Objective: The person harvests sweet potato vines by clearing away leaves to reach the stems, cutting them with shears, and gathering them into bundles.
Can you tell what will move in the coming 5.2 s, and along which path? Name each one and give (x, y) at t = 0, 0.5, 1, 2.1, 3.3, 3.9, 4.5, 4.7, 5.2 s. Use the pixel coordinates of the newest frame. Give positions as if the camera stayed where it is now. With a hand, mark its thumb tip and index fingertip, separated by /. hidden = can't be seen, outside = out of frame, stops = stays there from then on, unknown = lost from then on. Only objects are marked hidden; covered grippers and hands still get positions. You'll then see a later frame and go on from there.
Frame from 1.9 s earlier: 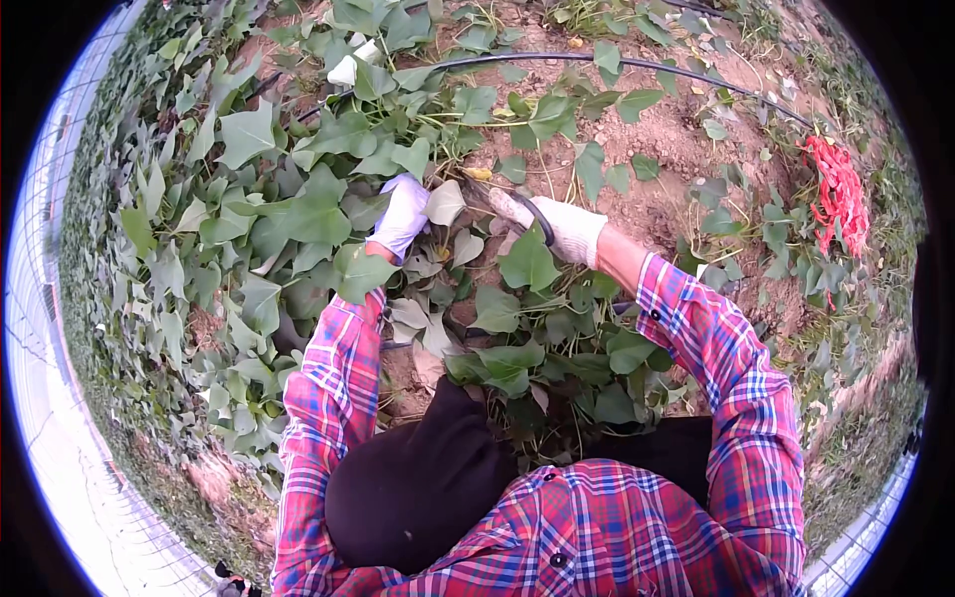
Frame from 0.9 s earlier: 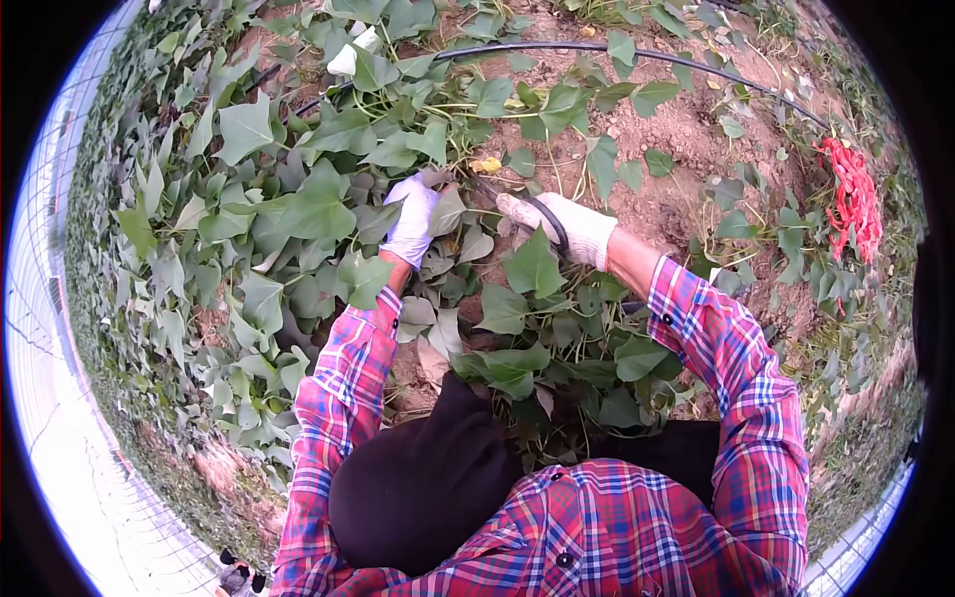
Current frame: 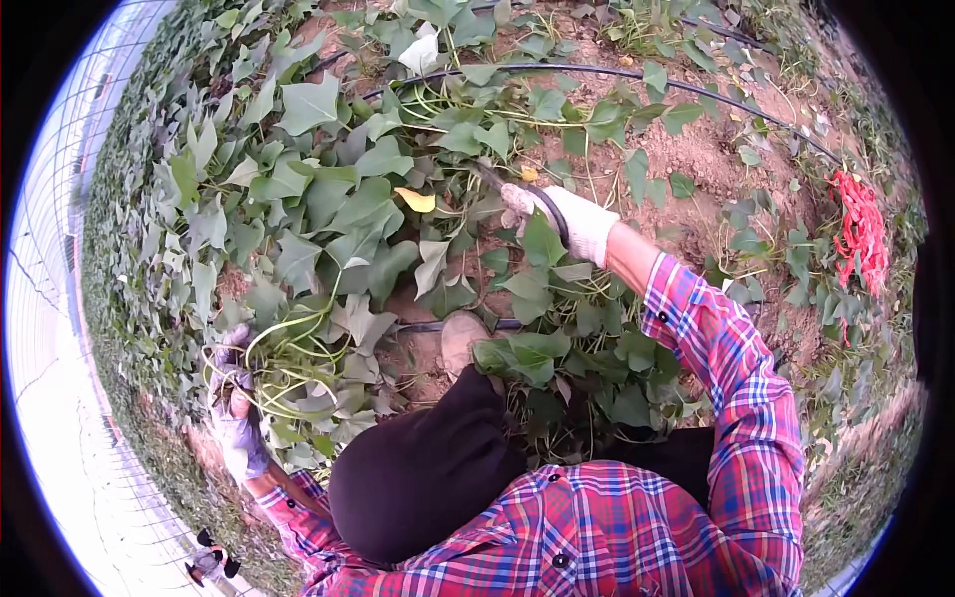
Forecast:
black-handled shears: (515, 191) (579, 195) (538, 176) (507, 213) (514, 203) (500, 215) stops
bunch of sweet potato vines: (295, 373) (458, 256) (439, 281) (452, 256) (351, 335) (444, 247) (461, 252) stops
left hand: (259, 373)/(262, 355) (484, 207)/(496, 169) (454, 225)/(462, 210) (474, 196)/(459, 189) (359, 264)/(363, 259) (461, 177)/(449, 168) (471, 183)/(462, 180) stops
right hand: (514, 189)/(515, 218) (557, 183)/(557, 209) (529, 187)/(525, 197) (510, 199)/(503, 229) (523, 193)/(507, 219) (499, 205)/(499, 237) (499, 218)/(503, 236) (499, 225)/(508, 241) (490, 217)/(510, 238)

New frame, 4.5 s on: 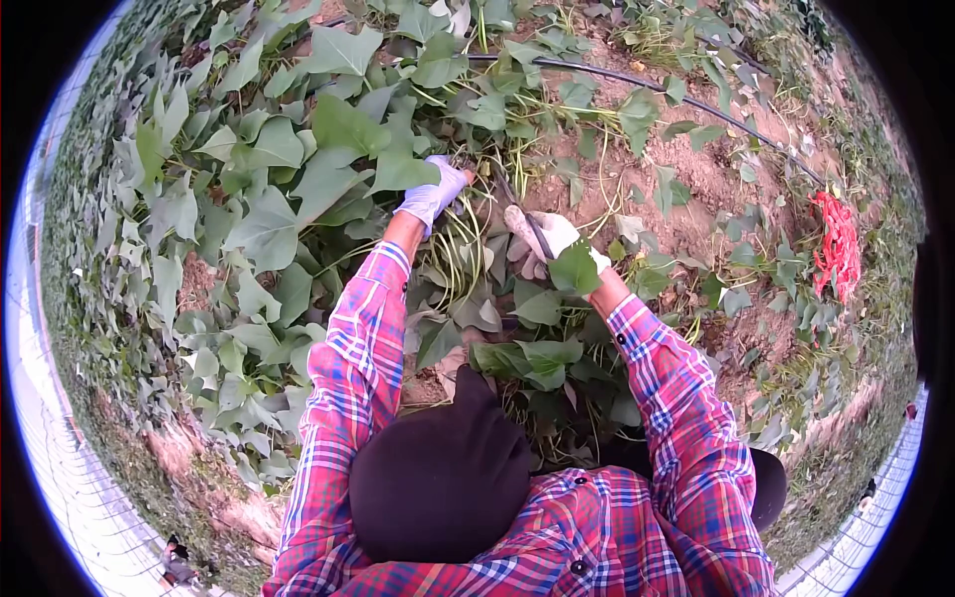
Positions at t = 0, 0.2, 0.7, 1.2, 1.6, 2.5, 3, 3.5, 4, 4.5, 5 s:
black-handled shears: (516, 210) (517, 212) (518, 217) (511, 231) (536, 206) (587, 182) (534, 203) (551, 184) (556, 194) (570, 203) (562, 223)
bunch of sweet potato vines: (452, 246) (454, 248) (457, 248) (449, 259) (282, 385) (456, 211) (452, 189) (444, 246) (457, 207) (451, 215) (445, 230)
left hand: (469, 173)/(456, 169) (474, 172)/(462, 170) (471, 174)/(458, 174) (462, 191)/(449, 185) (243, 359)/(242, 345) (465, 170)/(460, 154) (477, 136)/(472, 127) (490, 214)/(482, 208) (490, 146)/(473, 137) (483, 164)/(459, 151) (476, 166)/(466, 156)
right hand: (515, 217)/(511, 234) (514, 223)/(516, 239) (505, 215)/(518, 236) (498, 230)/(522, 243) (512, 193)/(516, 204) (570, 184)/(572, 205) (524, 204)/(538, 205) (548, 197)/(567, 194) (564, 218)/(582, 199) (585, 232)/(604, 214) (558, 229)/(551, 242)

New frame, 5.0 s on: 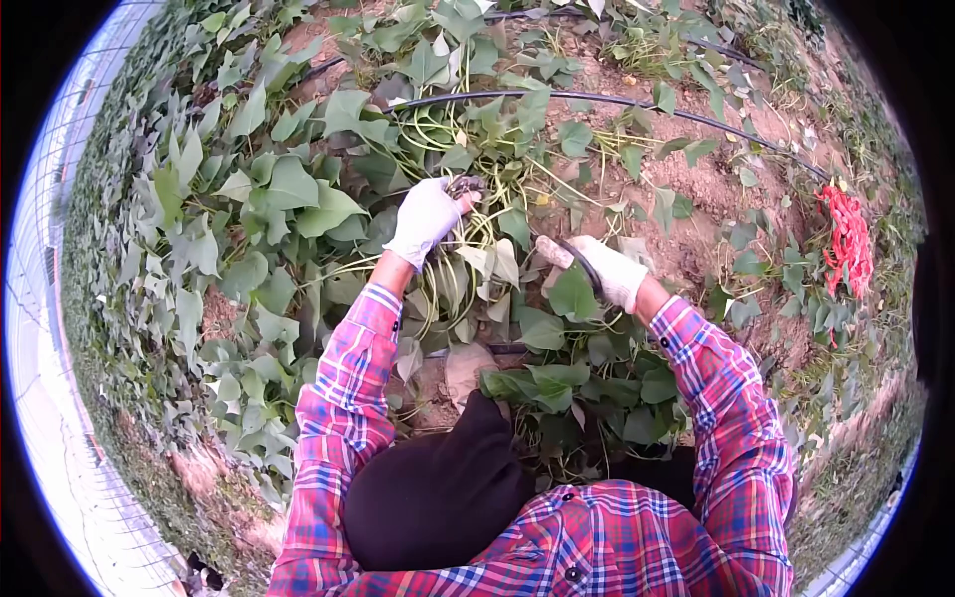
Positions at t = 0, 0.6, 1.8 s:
black-handled shears: (563, 248) (546, 248) (544, 266)
bunch of sweet potato vines: (451, 261) (459, 278) (456, 289)
left hand: (476, 197)/(467, 188) (479, 212)/(473, 209) (476, 226)/(467, 225)
right hand: (559, 254)/(554, 267) (529, 236)/(542, 275) (525, 253)/(529, 285)

